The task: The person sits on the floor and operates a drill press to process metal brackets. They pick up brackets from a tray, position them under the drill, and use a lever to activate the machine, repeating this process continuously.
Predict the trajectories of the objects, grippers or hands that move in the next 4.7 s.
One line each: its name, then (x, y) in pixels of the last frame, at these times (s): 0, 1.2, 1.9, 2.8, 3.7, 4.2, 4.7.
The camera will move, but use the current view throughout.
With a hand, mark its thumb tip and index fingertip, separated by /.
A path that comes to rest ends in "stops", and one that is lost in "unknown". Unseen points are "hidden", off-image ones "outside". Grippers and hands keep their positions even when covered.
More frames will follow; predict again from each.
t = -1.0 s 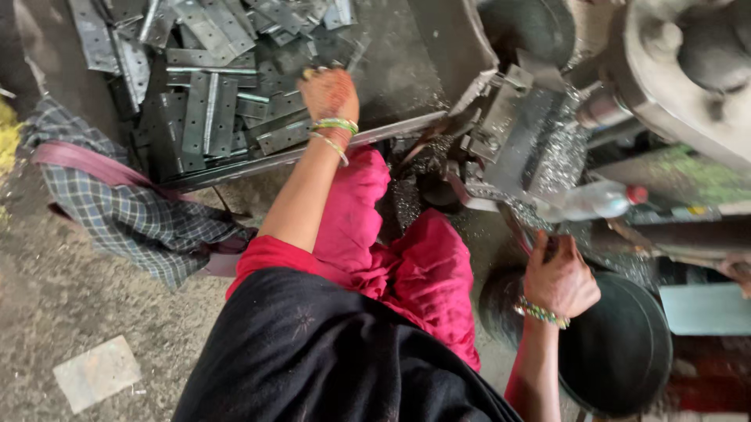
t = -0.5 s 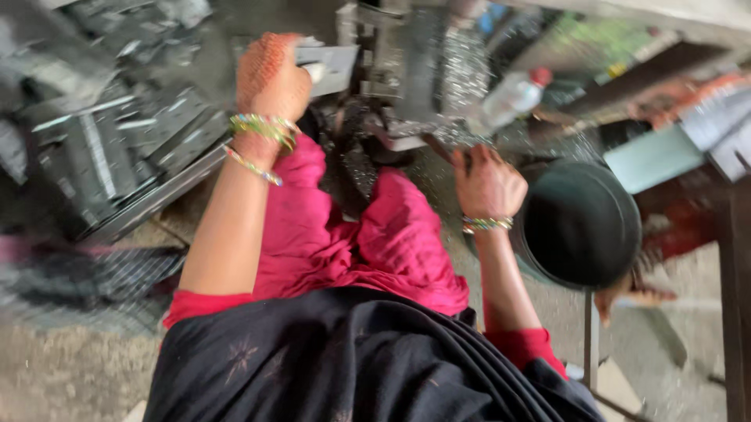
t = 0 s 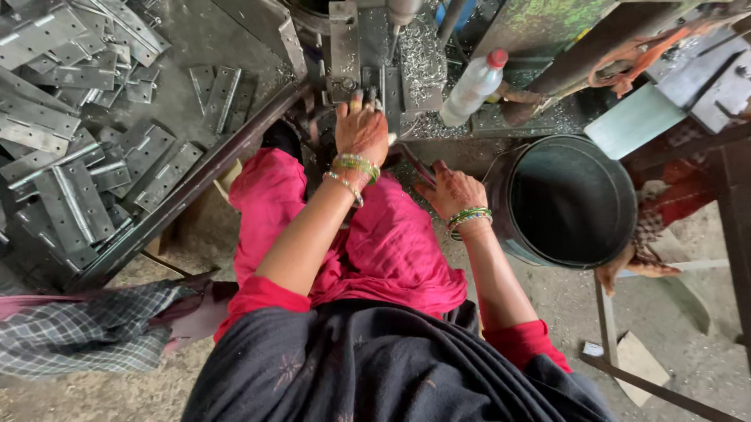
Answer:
steel hinge bracket: (379, 91) (376, 33) (379, 21) (386, 47) (375, 77) (373, 74) (368, 53)
bent metal drill press lever: (415, 164) (412, 175) (422, 171) (427, 152) (411, 164) (412, 171) (410, 174)
left hand: (384, 125)/(376, 117) (386, 70)/(379, 62) (380, 45)/(373, 43) (399, 83)/(391, 85) (385, 116)/(379, 107) (380, 117)/(375, 113) (375, 96)/(366, 94)
right hand: (419, 187)/(438, 174) (419, 193)/(432, 185) (421, 183)/(440, 183) (438, 141)/(455, 135) (418, 179)/(437, 173) (417, 191)/(431, 190) (414, 189)/(433, 188)

